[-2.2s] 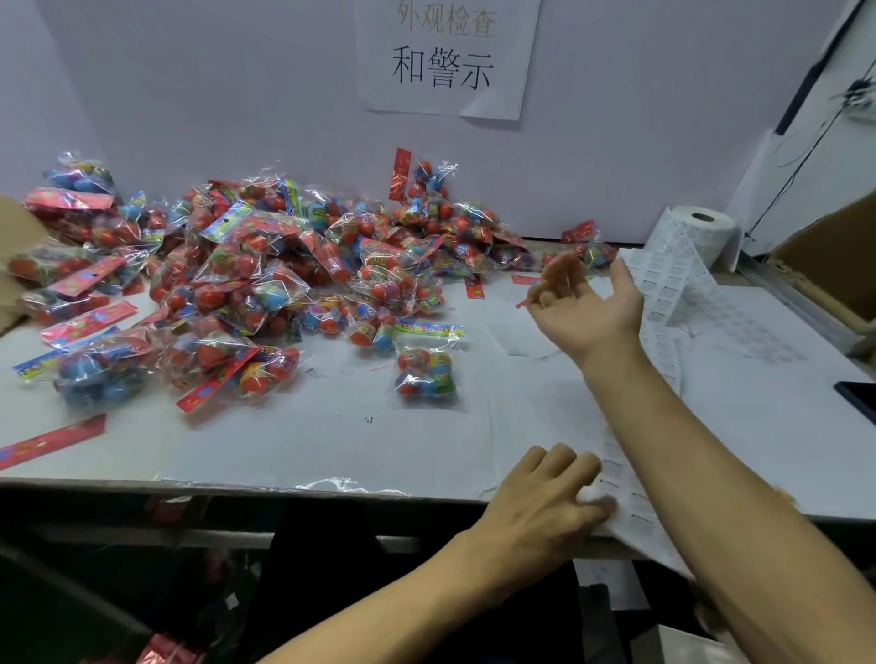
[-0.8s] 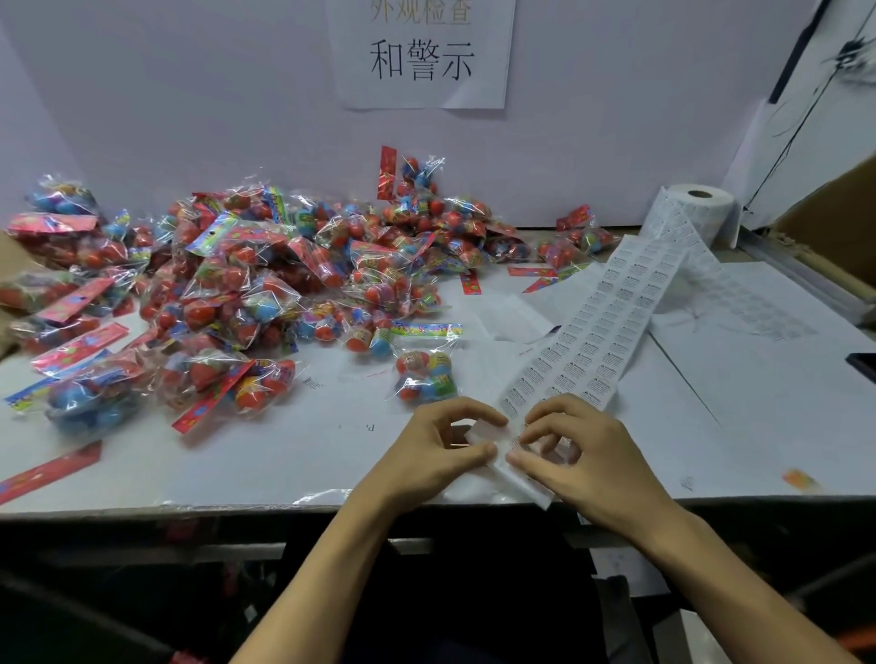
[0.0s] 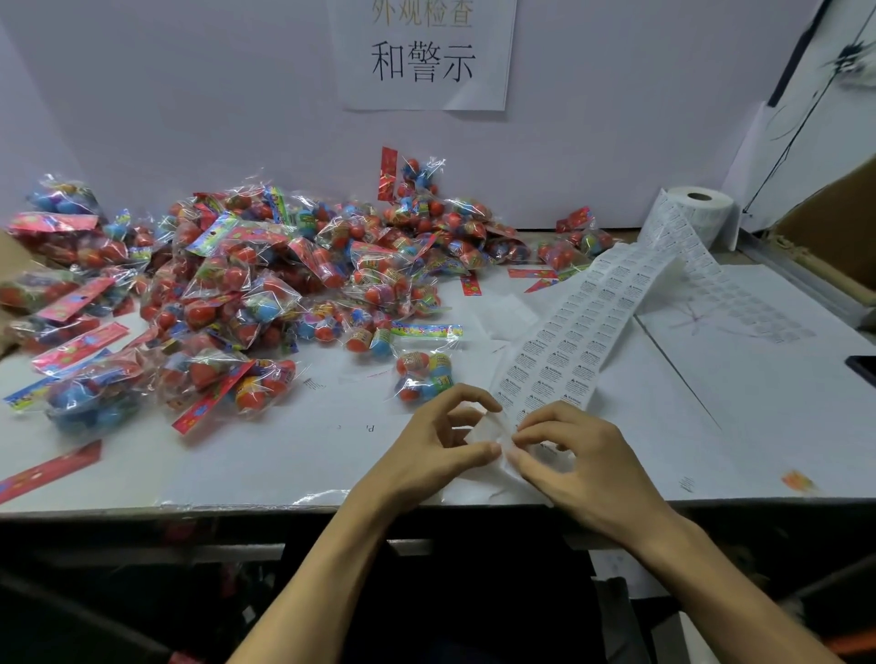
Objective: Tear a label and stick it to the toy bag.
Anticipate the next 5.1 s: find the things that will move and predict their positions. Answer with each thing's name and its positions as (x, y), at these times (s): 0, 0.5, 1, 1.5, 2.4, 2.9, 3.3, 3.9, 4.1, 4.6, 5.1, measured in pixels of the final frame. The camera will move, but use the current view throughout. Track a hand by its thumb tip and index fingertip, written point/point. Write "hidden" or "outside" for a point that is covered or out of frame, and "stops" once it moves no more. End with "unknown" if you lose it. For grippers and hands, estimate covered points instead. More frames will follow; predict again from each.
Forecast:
long white strip of barcode labels: (586, 335) (586, 337) (605, 342) (611, 356) stops
clear bag of toy eggs with blue-green header: (424, 368) (424, 368) (424, 368) (424, 368) (422, 372) (415, 392) (418, 395) (400, 349) (394, 348) (393, 347) (409, 353)
small white barcode sticker: hidden hidden (556, 383) (469, 395) (497, 294) (482, 309) (480, 307) (493, 311) (468, 340) (439, 377) (430, 388)
left hand: (501, 446)/(501, 410) (511, 454)/(511, 400) (530, 445)/(523, 434) (461, 386)/(480, 392) (418, 377)/(399, 358) (423, 367)/(426, 373) (417, 367)/(426, 373) (424, 382)/(410, 344) (418, 378)/(401, 343) (406, 388)/(400, 349) (414, 396)/(416, 352)
right hand: (506, 454)/(513, 449) (520, 454)/(524, 464) (561, 386)/(564, 393) (469, 396)/(477, 386) (456, 341)/(491, 296) (428, 373)/(477, 319) (428, 373)/(473, 314) (485, 331)/(488, 322) (465, 348)/(469, 349) (444, 377)/(447, 385) (436, 384)/(447, 395)

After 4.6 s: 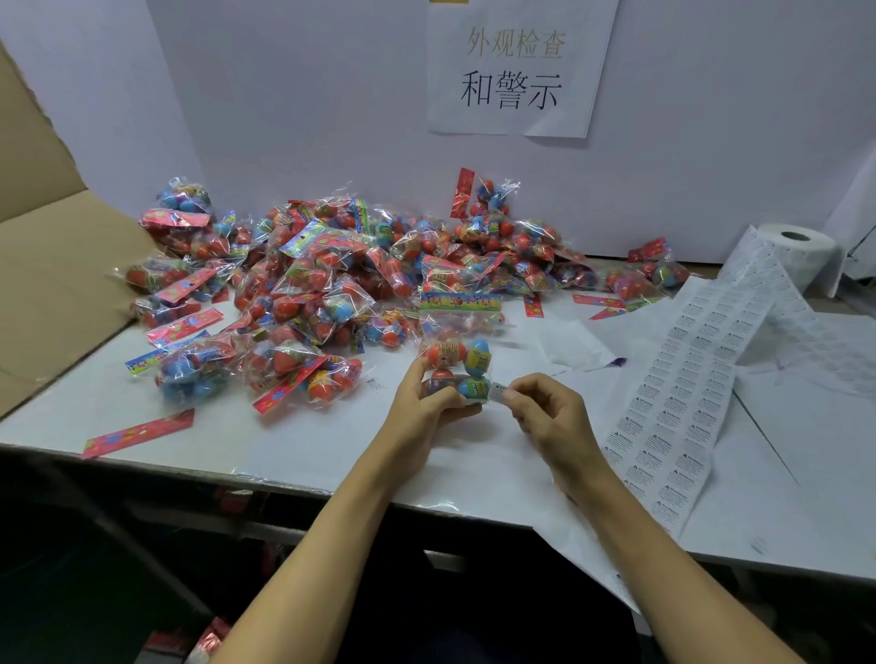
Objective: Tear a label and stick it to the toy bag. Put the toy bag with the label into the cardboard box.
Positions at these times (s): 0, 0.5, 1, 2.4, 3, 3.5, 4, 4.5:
clear bag of toy eggs with blue-green header: (456, 359) (471, 366) (471, 367) (461, 363) (490, 379) (570, 340) (760, 507) hidden
small white barcode sticker: (498, 393) (488, 403) (487, 404) (484, 399) (503, 419) (533, 343) (796, 546) hidden
left hand: (464, 400)/(461, 361) (472, 408)/(476, 366) (487, 409)/(476, 368) (473, 394)/(471, 365) (495, 408)/(492, 374) (589, 468)/(578, 437) (594, 450)/(596, 457) (583, 435)/(592, 438)
right hand: (503, 394)/(505, 402) (493, 400)/(504, 412) (493, 401)/(506, 416) (502, 389)/(502, 413) (512, 377)/(512, 373) (562, 352)/(560, 355) (772, 480)/(776, 484) outside

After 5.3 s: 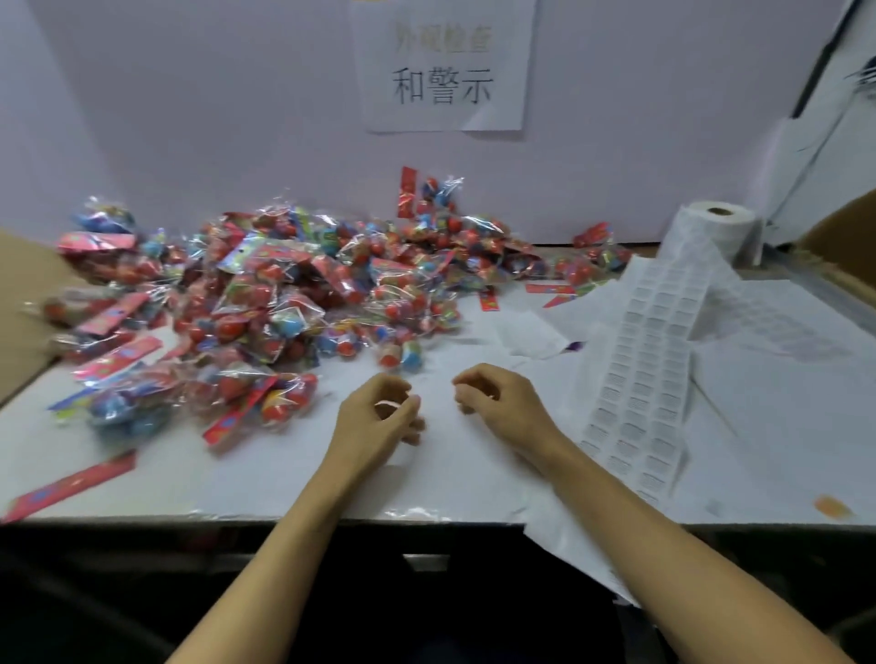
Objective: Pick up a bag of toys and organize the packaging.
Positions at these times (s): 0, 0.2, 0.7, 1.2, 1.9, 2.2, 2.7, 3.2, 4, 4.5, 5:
clear bag of toy eggs with blue-green header: (400, 352) (400, 352) (405, 370) (444, 407) (456, 416) (468, 402) (468, 402) (459, 398) (427, 374) (454, 373) (447, 400)
left hand: (413, 397)/(410, 392) (407, 372)/(390, 338) (394, 374)/(386, 378) (436, 378)/(430, 375) (447, 388)/(423, 348) (445, 381)/(436, 368) (447, 387)/(450, 386) (436, 377)/(447, 382) (417, 364)/(417, 372) (428, 374)/(416, 365) (437, 380)/(438, 381)
right hand: (463, 391)/(456, 389) (472, 382)/(464, 385) (473, 381)/(465, 381) (465, 375)/(466, 365) (457, 383)/(450, 393) (469, 371)/(459, 378) (468, 374)/(457, 378) (467, 370)/(455, 378) (465, 378)/(478, 363) (455, 392)/(458, 365) (462, 376)/(450, 383)

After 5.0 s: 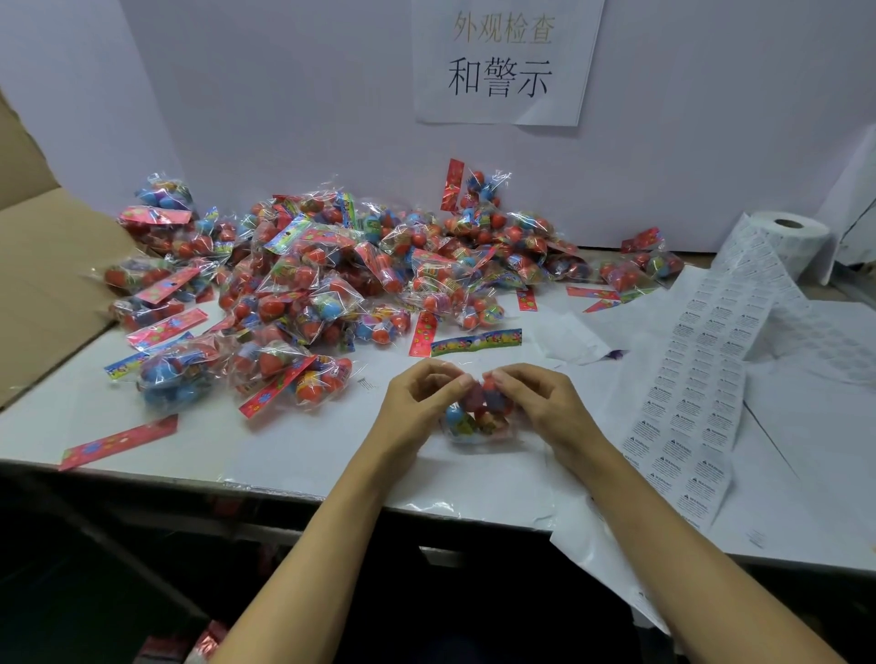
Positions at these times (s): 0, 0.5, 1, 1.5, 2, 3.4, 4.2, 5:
clear bag of toy eggs with blue-green header: (478, 397) (477, 401) (481, 401) (478, 380) (485, 363) (476, 347) (476, 396) (471, 395)
left hand: (469, 376)/(470, 378) (465, 379)/(469, 380) (448, 349)/(472, 382) (459, 385)/(430, 333) (476, 397)/(445, 342) (452, 401)/(462, 368) (470, 374)/(475, 374) (463, 391)/(423, 325)
right hand: (495, 375)/(483, 380) (492, 377)/(481, 378) (506, 358)/(489, 377) (484, 385)/(494, 349) (478, 389)/(486, 354) (506, 385)/(500, 344) (492, 383)/(479, 383) (552, 338)/(531, 351)

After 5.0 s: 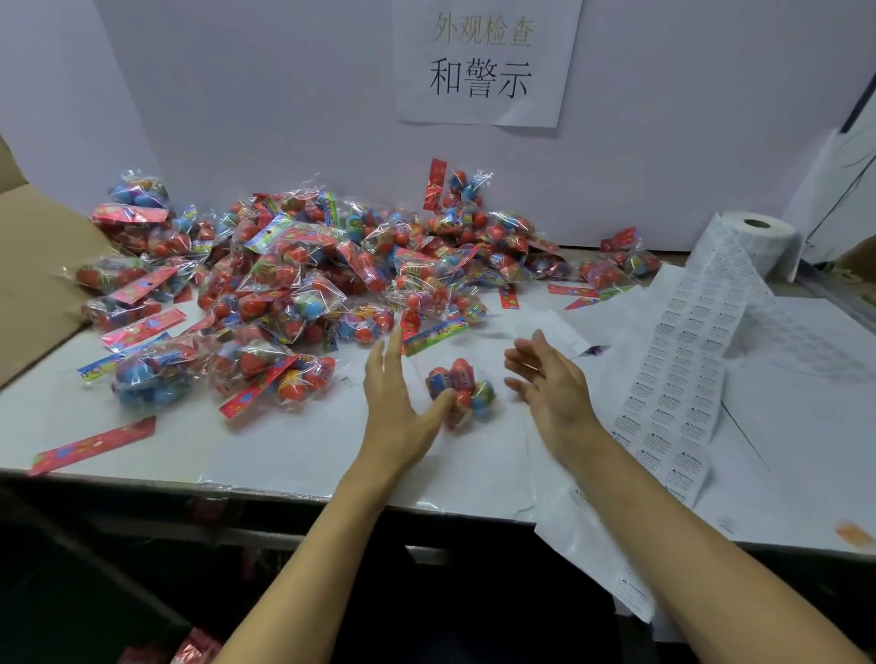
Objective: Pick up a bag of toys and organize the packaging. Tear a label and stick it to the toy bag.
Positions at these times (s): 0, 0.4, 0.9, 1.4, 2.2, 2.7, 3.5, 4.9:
long white strip of barcode labels: (673, 386) (672, 385) (682, 365) (642, 365) (639, 369) (641, 367) (639, 362) (639, 376)
small white barcode sticker: hidden hidden hidden hidden hidden (551, 449) (614, 391) (562, 318)
left hand: (447, 388)/(406, 323) (579, 512)/(552, 485) (563, 477)/(557, 468) (529, 446)/(536, 446) (546, 464)/(545, 466) (542, 448)/(551, 456) (555, 453)/(531, 408) (440, 364)/(408, 402)
right hand: (533, 335)/(513, 347) (559, 333)/(528, 344) (589, 293)/(566, 299) (553, 458)/(552, 455) (549, 455)/(548, 463) (553, 452)/(550, 455) (620, 386)/(619, 394) (504, 378)/(554, 315)

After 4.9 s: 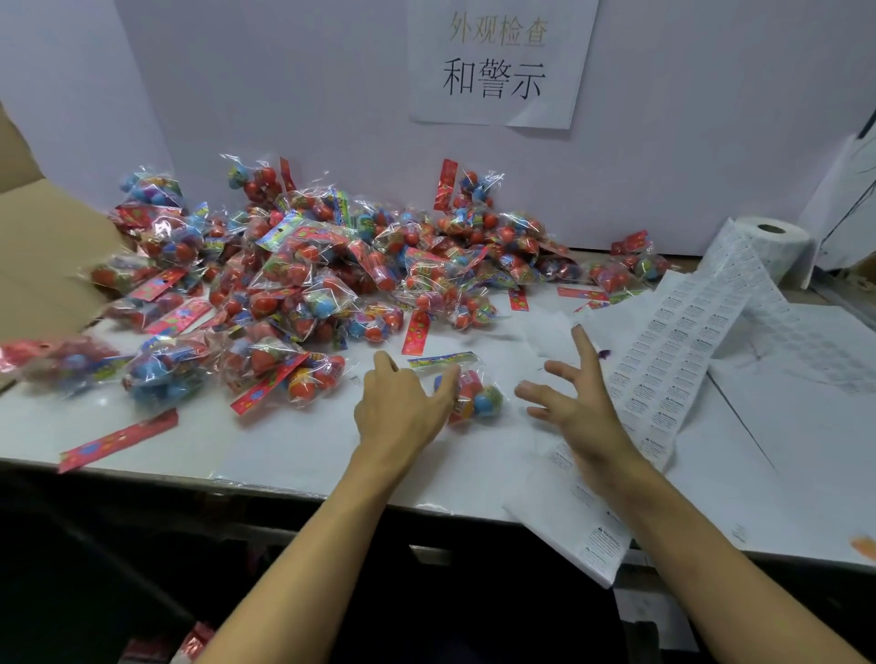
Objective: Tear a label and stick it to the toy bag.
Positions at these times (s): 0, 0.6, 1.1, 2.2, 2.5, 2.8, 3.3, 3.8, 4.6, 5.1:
clear bag of toy eggs with blue-green header: (465, 393) (480, 388) (487, 400) (441, 354) (448, 359) (451, 361) stops
small white barcode sticker: (575, 322) (550, 317) (554, 321) (493, 377) (484, 383) (488, 378) (482, 394) stops
left hand: (450, 365)/(417, 402) (468, 368)/(467, 363) (470, 373)/(476, 371) (476, 375)/(478, 375) (474, 386)/(475, 383) (469, 392)/(471, 370) (470, 411)/(453, 331) (484, 405)/(453, 334) (474, 389)/(451, 339) (470, 384)/(446, 339)
right hand: (515, 381)/(567, 319) (487, 370)/(538, 325) (495, 371)/(546, 328) (493, 388)/(502, 380) (490, 389)/(494, 378) (496, 386)/(498, 387) (496, 395)/(495, 401) (490, 395)/(492, 401) (485, 385)/(489, 391) (494, 383)/(485, 388)

